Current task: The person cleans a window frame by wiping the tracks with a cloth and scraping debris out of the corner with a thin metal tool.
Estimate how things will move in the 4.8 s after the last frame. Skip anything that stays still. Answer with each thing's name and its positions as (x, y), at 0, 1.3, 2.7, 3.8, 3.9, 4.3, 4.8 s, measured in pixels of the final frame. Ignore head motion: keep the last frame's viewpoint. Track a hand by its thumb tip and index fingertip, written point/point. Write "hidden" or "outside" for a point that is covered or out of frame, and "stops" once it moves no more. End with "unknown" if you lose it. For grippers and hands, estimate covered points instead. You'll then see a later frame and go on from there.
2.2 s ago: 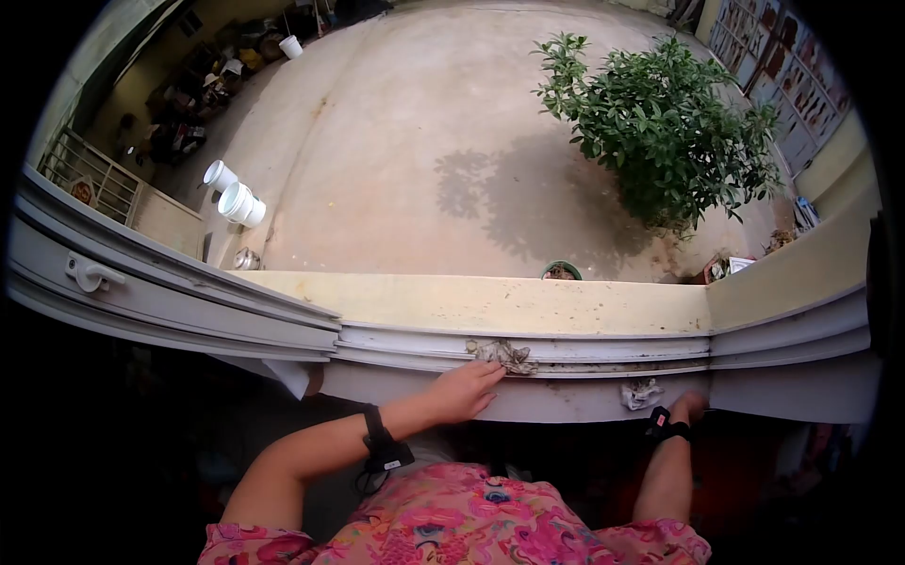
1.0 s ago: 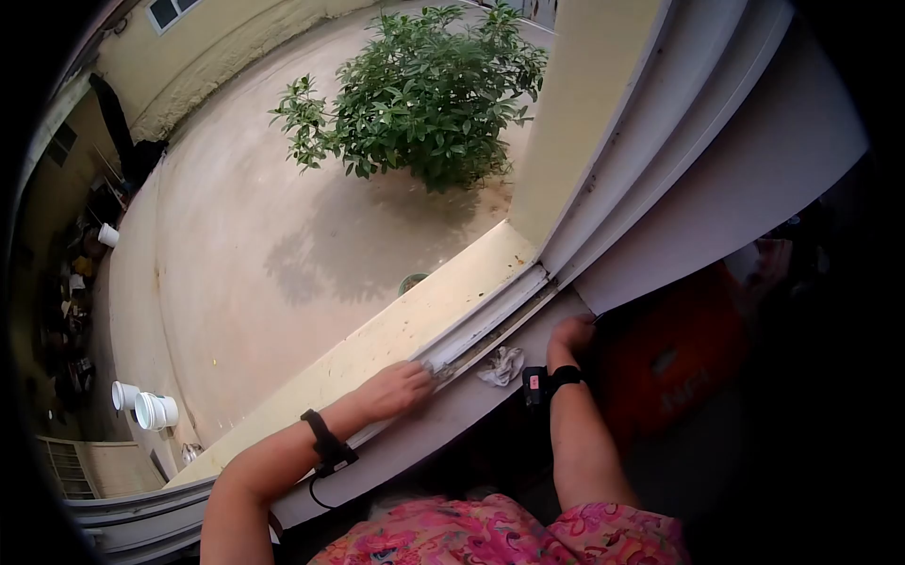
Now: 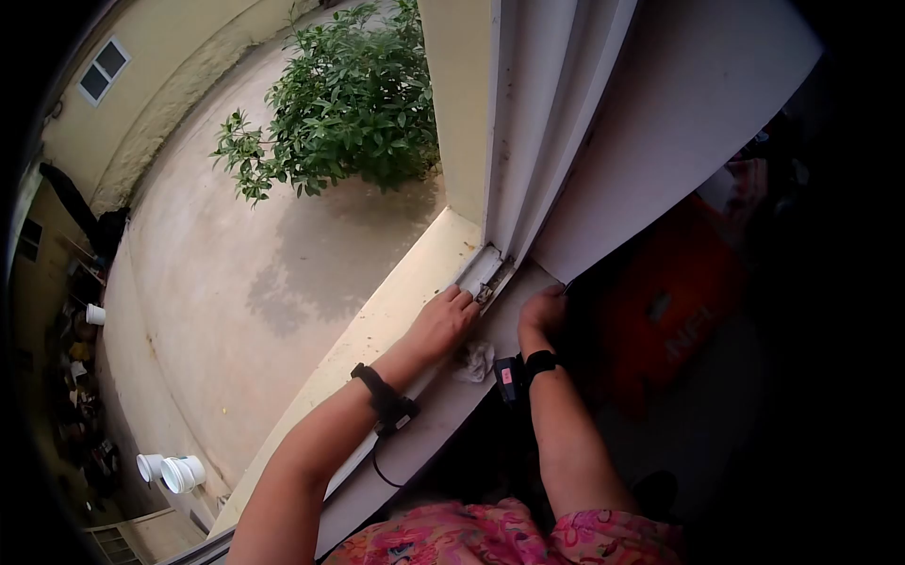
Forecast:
dirty grey-brown wiping cloth: (479, 292) (450, 340) (369, 428) (382, 415) (386, 410) (466, 307) (407, 383)
left hand: (469, 319)/(467, 316) (435, 366)/(439, 360) (354, 456)/(361, 447) (368, 440)/(376, 434) (375, 433)/(384, 425) (462, 333)/(464, 327) (390, 410)/(397, 401)

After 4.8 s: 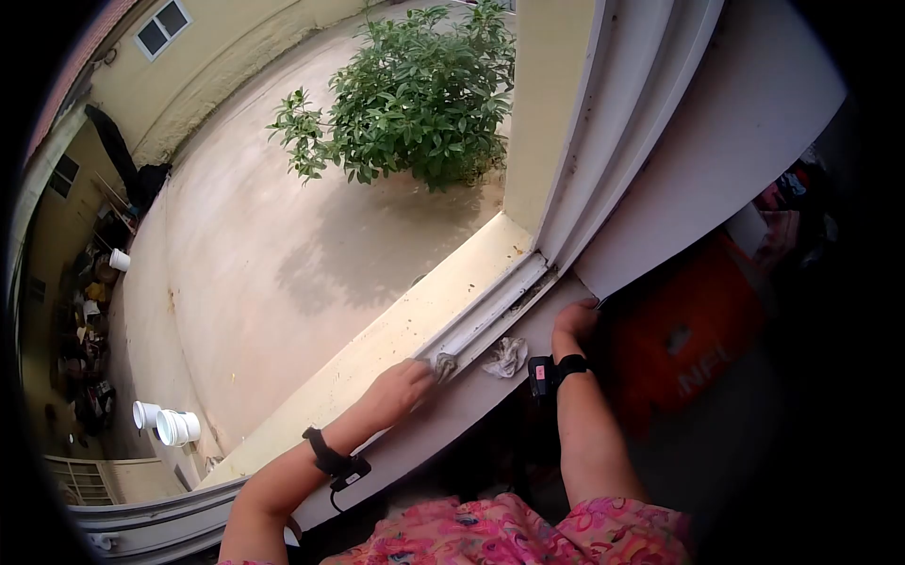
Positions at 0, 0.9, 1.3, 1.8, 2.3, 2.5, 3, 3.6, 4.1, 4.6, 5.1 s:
dirty grey-brown wiping cloth: (444, 366) (298, 474) (311, 463) (354, 433) (433, 373) (481, 330) (523, 293) (522, 296) (436, 338) (364, 393) (346, 415)
thin metal tool: hidden hidden hidden hidden hidden hidden hidden hidden hidden (608, 318) (409, 378)
left hand: (423, 390)/(432, 382) (293, 488)/(293, 482) (312, 483)/(311, 478) (352, 454)/(352, 453) (423, 395)/(425, 391) (471, 355)/(473, 351) (512, 308)/(517, 297) (501, 303)/(501, 298) (423, 341)/(421, 333) (353, 406)/(346, 399) (327, 405)/(332, 403)
right hand: (598, 298)/(587, 313) (596, 299)/(585, 313) (598, 298)/(584, 310) (596, 298)/(585, 310) (597, 298)/(587, 313) (596, 300)/(588, 315) (596, 299)/(585, 316) (594, 300)/(587, 314) (596, 297)/(588, 312) (597, 314)/(590, 323) (399, 397)/(405, 394)

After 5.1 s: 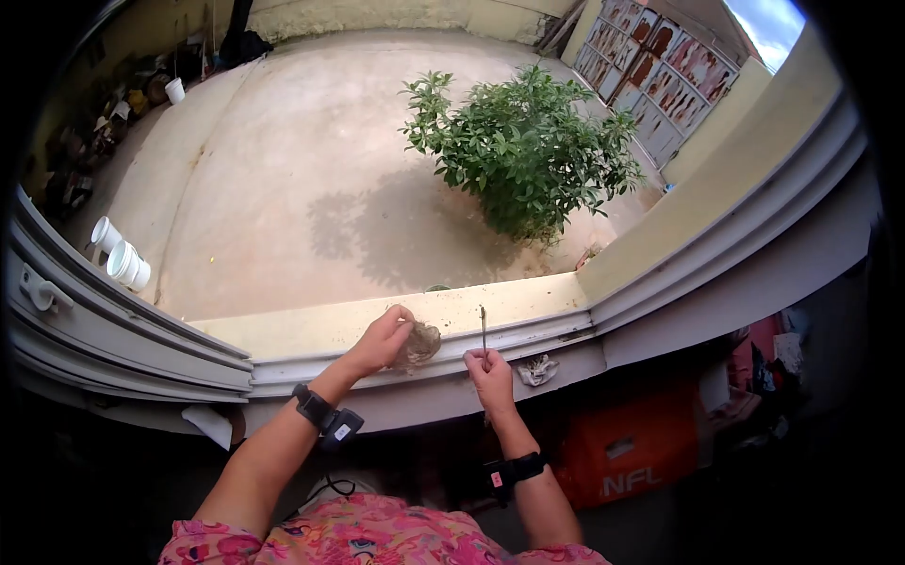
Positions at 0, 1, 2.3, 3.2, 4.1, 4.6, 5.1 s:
dirty grey-brown wiping cloth: (419, 345) (485, 332) (552, 326) (562, 327) (588, 319) (587, 318) (600, 314)
thin metal tool: (484, 343) (537, 329) (559, 377) (570, 357) (582, 364) (572, 406) (583, 419)
left hand: (409, 326)/(410, 328) (435, 312)/(431, 298) (392, 364)/(399, 336) (525, 325)/(540, 315) (575, 333)/(575, 333) (583, 332)/(581, 329) (591, 329)/(595, 328)
right hand: (467, 354)/(469, 355) (517, 335)/(520, 332) (557, 366)/(549, 371) (568, 351)/(560, 351) (583, 362)/(575, 366) (572, 402)/(565, 399) (581, 422)/(575, 419)

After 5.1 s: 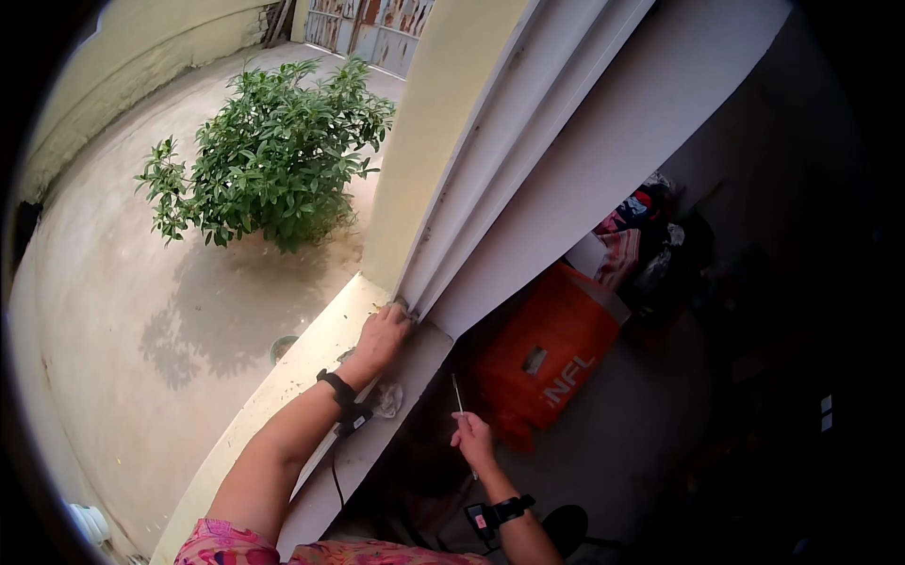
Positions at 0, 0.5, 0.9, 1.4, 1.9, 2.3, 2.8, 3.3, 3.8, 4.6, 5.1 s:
thin metal tool: (461, 412) (466, 422) (487, 442) (502, 453) (503, 451) (512, 456) (504, 455) (509, 461) (514, 461) stops
left hand: (402, 331)/(407, 326) (405, 332)/(404, 327) (402, 330)/(405, 325) (406, 329)/(411, 322) (405, 330)/(406, 324) (399, 336)/(405, 323) (400, 341)/(399, 334) (392, 351)/(395, 346) (405, 328)/(405, 326) (397, 338)/(402, 333) (392, 349)/(395, 343)
right hand: (461, 418)/(454, 416) (467, 425)/(458, 424) (483, 447)/(475, 444) (500, 455)/(492, 453) (501, 455)/(492, 452) (509, 455)/(500, 452) (502, 455)/(492, 452) (508, 460)/(498, 458) unknown

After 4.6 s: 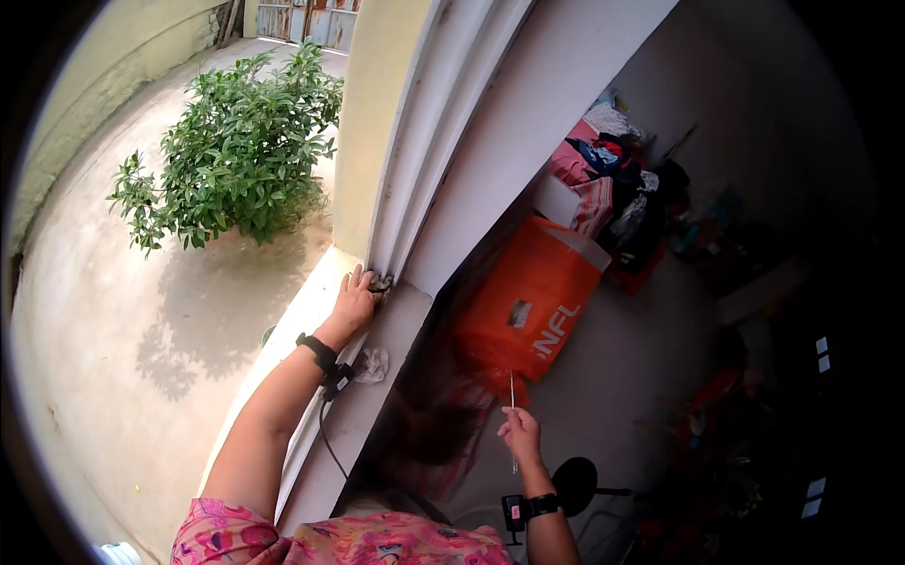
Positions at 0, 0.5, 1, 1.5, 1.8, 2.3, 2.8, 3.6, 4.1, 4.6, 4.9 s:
dirty grey-brown wiping cloth: (379, 285) (372, 287) (386, 278) (368, 299) (379, 284) (384, 282) (370, 316) (386, 280) (374, 299) (367, 295) (377, 280)
thin metal tool: (513, 411) (512, 412) (518, 415) (524, 419) (527, 422) (520, 413) (504, 407) (513, 403) (504, 414) (433, 333) hidden
left hand: (376, 302)/(380, 296) (370, 311)/(373, 306) (383, 292)/(379, 286) (366, 325)/(362, 319) (375, 303)/(378, 300) (376, 299)/(383, 293) (356, 333)/(355, 333) (383, 294)/(379, 293) (368, 315)/(368, 320) (360, 317)/(366, 302) (377, 299)/(375, 298)
right hand: (511, 410)/(502, 408) (510, 413)/(501, 412) (518, 414)/(508, 413) (522, 418)/(513, 417) (526, 423)/(516, 423) (520, 413)/(509, 413) (503, 404)/(493, 403) (513, 401)/(503, 402) (502, 411)/(493, 412) (437, 318)/(428, 323) (436, 306)/(429, 320)

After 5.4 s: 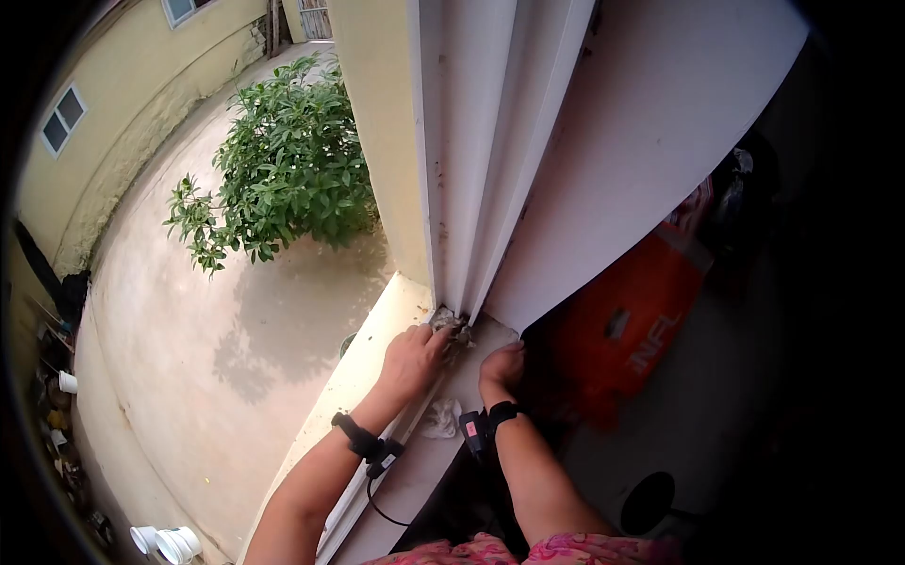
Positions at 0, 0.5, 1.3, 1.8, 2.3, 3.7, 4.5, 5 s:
left hand: (437, 351)/(446, 332) (450, 338)/(461, 324) (450, 348)/(452, 338) (460, 340)/(462, 335) (445, 357)/(448, 345) (424, 395)/(429, 382) (457, 337)/(460, 328) (452, 344)/(454, 332)

